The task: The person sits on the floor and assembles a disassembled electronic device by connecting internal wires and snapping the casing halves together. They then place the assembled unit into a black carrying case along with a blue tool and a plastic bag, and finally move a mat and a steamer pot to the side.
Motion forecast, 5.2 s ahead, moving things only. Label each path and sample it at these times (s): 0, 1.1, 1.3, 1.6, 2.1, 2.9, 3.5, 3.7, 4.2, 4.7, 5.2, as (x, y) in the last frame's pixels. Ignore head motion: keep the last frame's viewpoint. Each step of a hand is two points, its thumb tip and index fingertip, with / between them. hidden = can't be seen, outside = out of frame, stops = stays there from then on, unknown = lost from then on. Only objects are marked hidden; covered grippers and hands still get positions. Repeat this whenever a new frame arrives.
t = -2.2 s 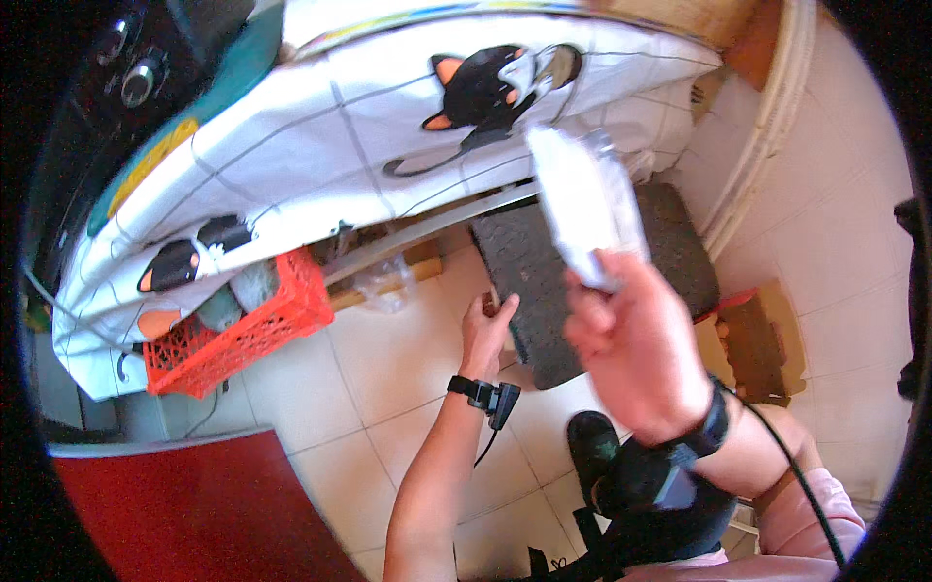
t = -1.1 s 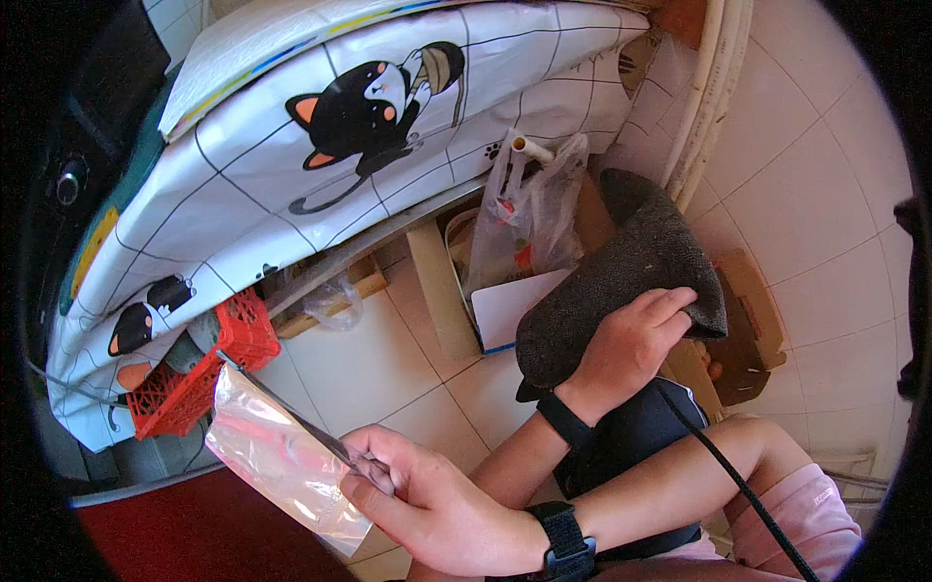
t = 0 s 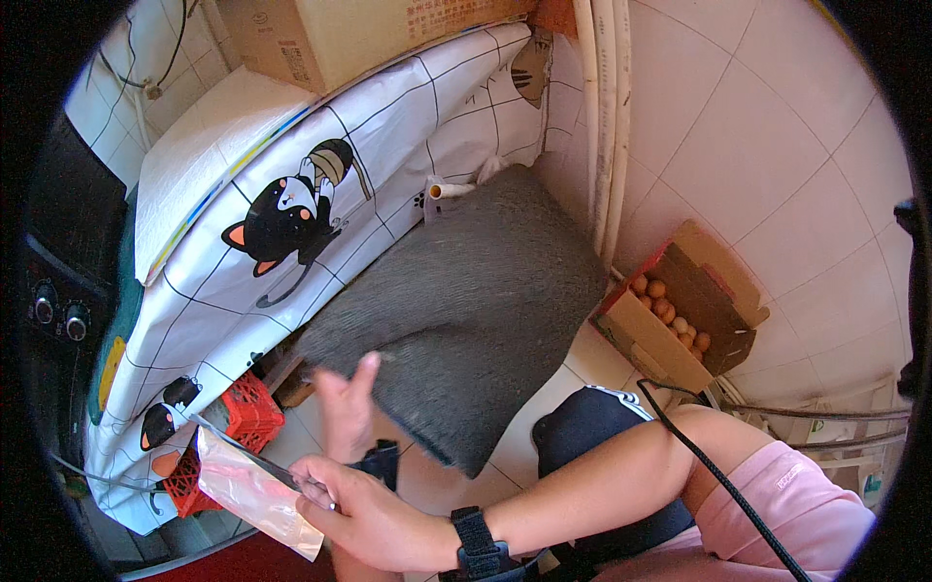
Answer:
small silver foil pouch: (259, 490) (517, 400) (508, 394) (482, 418) (479, 328) (471, 283) (502, 360) (519, 405) (510, 407) hidden hidden
checkered mat with dark gray backing: (466, 317) (421, 494) (419, 489) (413, 497) (422, 484) stops
translucent plastic bag of pipe fittings: (459, 189) (459, 189) (459, 189) (459, 189) (459, 189) (472, 253) (487, 265) (511, 272) (504, 285) (492, 308) (502, 302)
left hand: (372, 357)/(350, 331) outside/(379, 579) (407, 577)/(403, 581) (442, 556)/(418, 541) (460, 435)/(447, 407) (524, 411)/(503, 381) (460, 305)/(426, 275) (498, 309)/(471, 282) (508, 301)/(497, 299) (441, 325)/(437, 307) (360, 410)/(345, 386)
right hand: (303, 505)/(298, 485) (530, 395)/(536, 399) (525, 390)/(530, 392) (503, 416)/(505, 418) (506, 322)/(512, 321) (499, 263)/(494, 262) (532, 335)/(530, 328) (545, 380)/(543, 372) (539, 391)/(532, 386) (536, 297)/(520, 276) (482, 446)/(471, 444)

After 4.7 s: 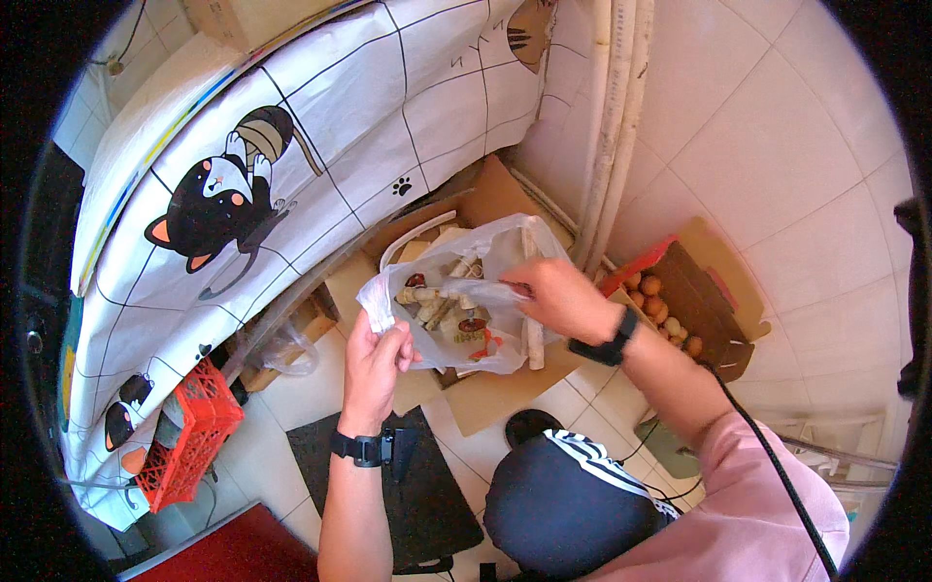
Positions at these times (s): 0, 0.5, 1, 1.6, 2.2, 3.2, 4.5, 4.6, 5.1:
checkered mat with dark gray backing: (396, 495) (396, 495) (377, 487) (323, 507) (315, 519) (353, 498) (367, 483) (366, 486) (373, 481)
left hand: (405, 325)/(402, 303) (319, 409)/(304, 382) (356, 546)/(324, 544) (388, 560)/(400, 547) outside/(324, 580) (372, 551)/(333, 540) (466, 503)/(425, 488) (463, 490)/(425, 481) (466, 504)/(443, 497)
right hand: (516, 296)/(500, 271) (447, 453)/(436, 447) (432, 453)/(445, 433) (312, 469)/(318, 468) (306, 474)/(316, 470) (382, 434)/(389, 412) (411, 443)/(409, 435) (407, 446)/(401, 435) (424, 429)/(423, 427)

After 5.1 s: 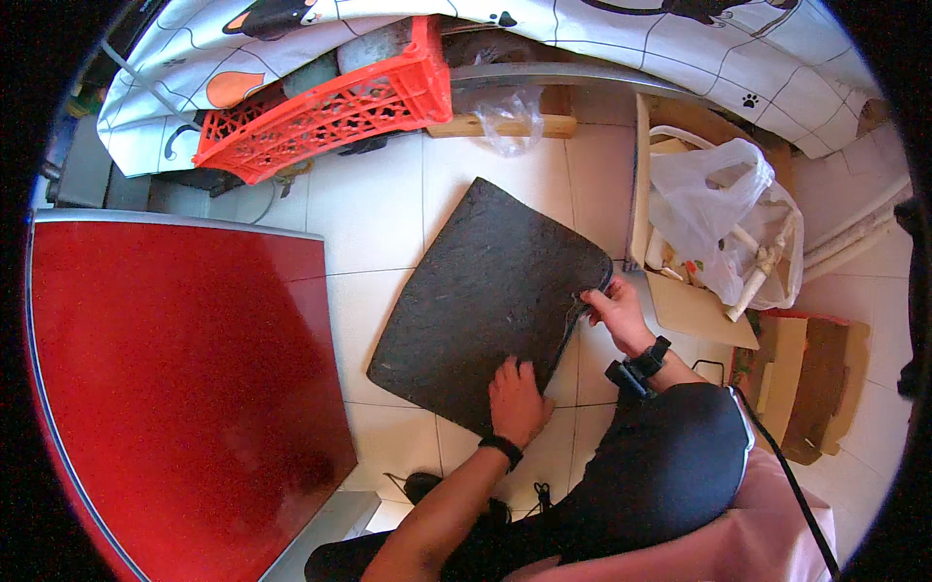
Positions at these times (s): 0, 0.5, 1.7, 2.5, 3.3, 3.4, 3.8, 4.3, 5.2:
checkered mat with dark gray backing: (488, 303) (479, 291) (485, 325) (495, 307) (443, 327) (444, 328) (460, 322) (500, 298) (482, 297)
left hand: (541, 394)/(527, 371) (418, 330)/(415, 324) (471, 368)/(465, 341) (547, 340)/(518, 320) (321, 353)/(329, 350) (322, 349)/(329, 345) (363, 336)/(370, 332) (529, 301)/(529, 302) (499, 292)/(518, 298)
right hand: (585, 292)/(582, 289) (508, 273)/(500, 231) (506, 313)/(512, 283) (551, 324)/(536, 328) (585, 281)/(592, 292) (586, 279)/(593, 290) (586, 278)/(592, 294) (546, 293)/(551, 303) (521, 338)/(524, 283)

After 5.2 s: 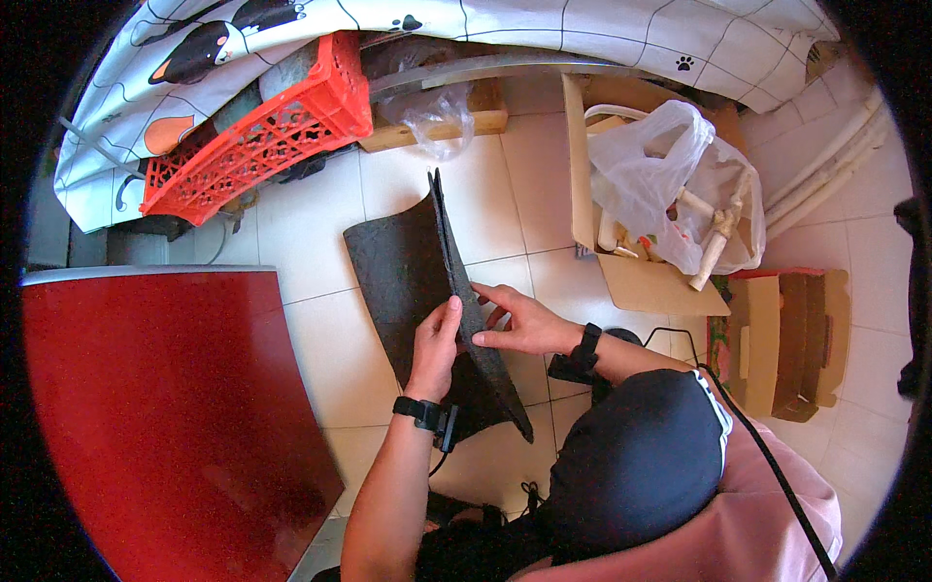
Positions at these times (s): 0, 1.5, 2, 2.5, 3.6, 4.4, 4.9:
checkered mat with dark gray backing: (433, 306) (444, 304) (433, 316) (427, 336) (553, 206) (625, 236) (596, 236)
left hand: (448, 298)/(470, 301) (461, 298)/(458, 304) (407, 325)/(395, 324) (407, 348)/(398, 330) (485, 318)/(451, 221) (583, 268)/(576, 203) (555, 277)/(556, 200)
right hand: (477, 341)/(474, 285) (502, 307)/(489, 269) (477, 314)/(473, 281) (447, 327)/(437, 302) (586, 228)/(576, 184) (647, 165)/(645, 181) (645, 156)/(627, 165)

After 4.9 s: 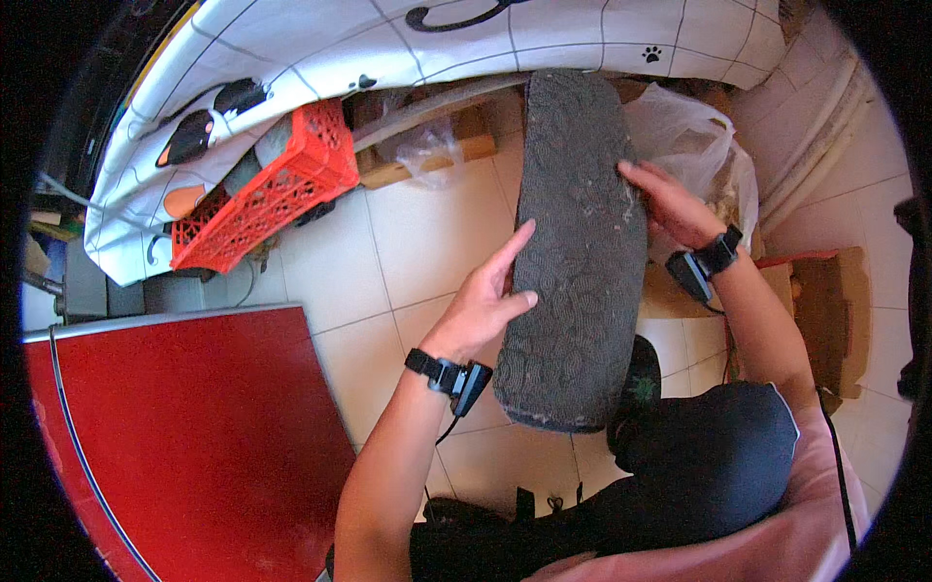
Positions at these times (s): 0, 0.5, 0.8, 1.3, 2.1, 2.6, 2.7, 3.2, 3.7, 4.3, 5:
checkered mat with dark gray backing: (577, 250) (587, 234) (578, 224) (585, 194) (542, 201) (506, 225) (509, 222) (458, 252) (361, 279) stops
cardboard box with white and blue flap: (670, 204) (670, 204) (670, 204) (670, 204) (615, 199) (581, 238) (574, 238) (530, 275) (417, 301) stops
rusty wok with black handle: hidden hidden hidden hidden hidden (654, 84) (654, 84) (654, 84) (654, 84) (613, 100) (630, 124)
left hand: (540, 295)/(534, 221) (555, 264)/(543, 201) (547, 274)/(530, 213) (543, 231)/(520, 179) (481, 254)/(446, 202) (420, 283)/(404, 220) (420, 278)/(412, 212) (357, 288)/(364, 221) (327, 336)/(324, 272) (518, 392)/(527, 364) (476, 437)/(486, 405)
right hand: (622, 160)/(611, 171) (597, 138)/(594, 143) (587, 128)/(580, 126) (649, 290)/(653, 232) (693, 273)/(713, 237) (688, 263)/(677, 270) (685, 267)/(676, 270) (667, 296)/(657, 263) (553, 330)/(527, 328) (612, 92)/(610, 98) (618, 144)/(609, 164)

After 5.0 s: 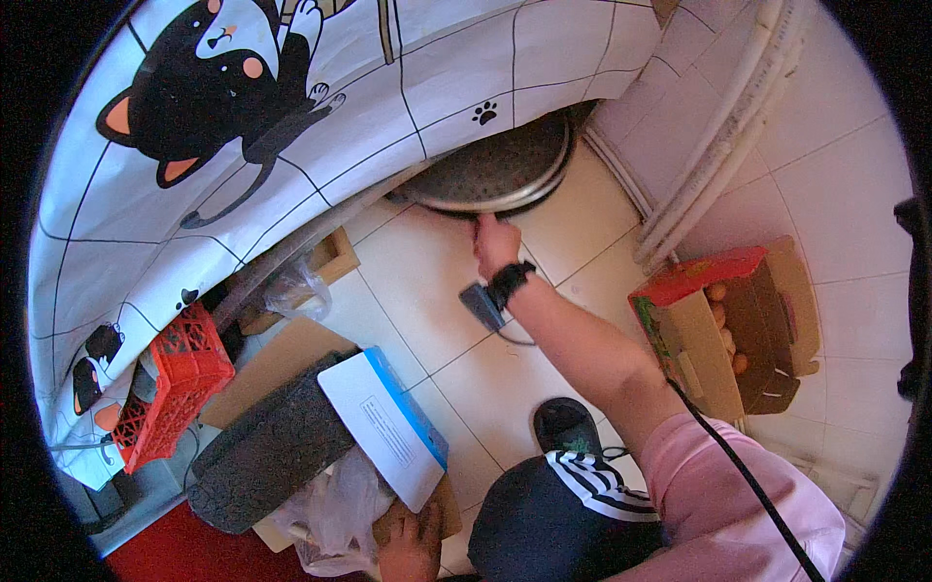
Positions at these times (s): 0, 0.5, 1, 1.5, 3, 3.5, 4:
steel steamer pot with glass lid: (488, 163) (501, 257) (514, 286) (511, 286) (524, 294) (536, 289) (626, 232)
rusty wok with black handle: (488, 186) (490, 273) (503, 304) stops
left hand: (429, 539)/(427, 510) (417, 500)/(404, 468) (400, 417)/(394, 378) (416, 412)/(400, 376) (455, 385)/(452, 372) (477, 397)/(461, 369) (363, 386)/(364, 366)
right hand: (482, 205)/(477, 231) (537, 346)/(530, 362) (586, 386)/(592, 394) (599, 330)/(604, 341) (627, 310)/(623, 315) (650, 313)/(642, 311) (721, 301)/(709, 304)

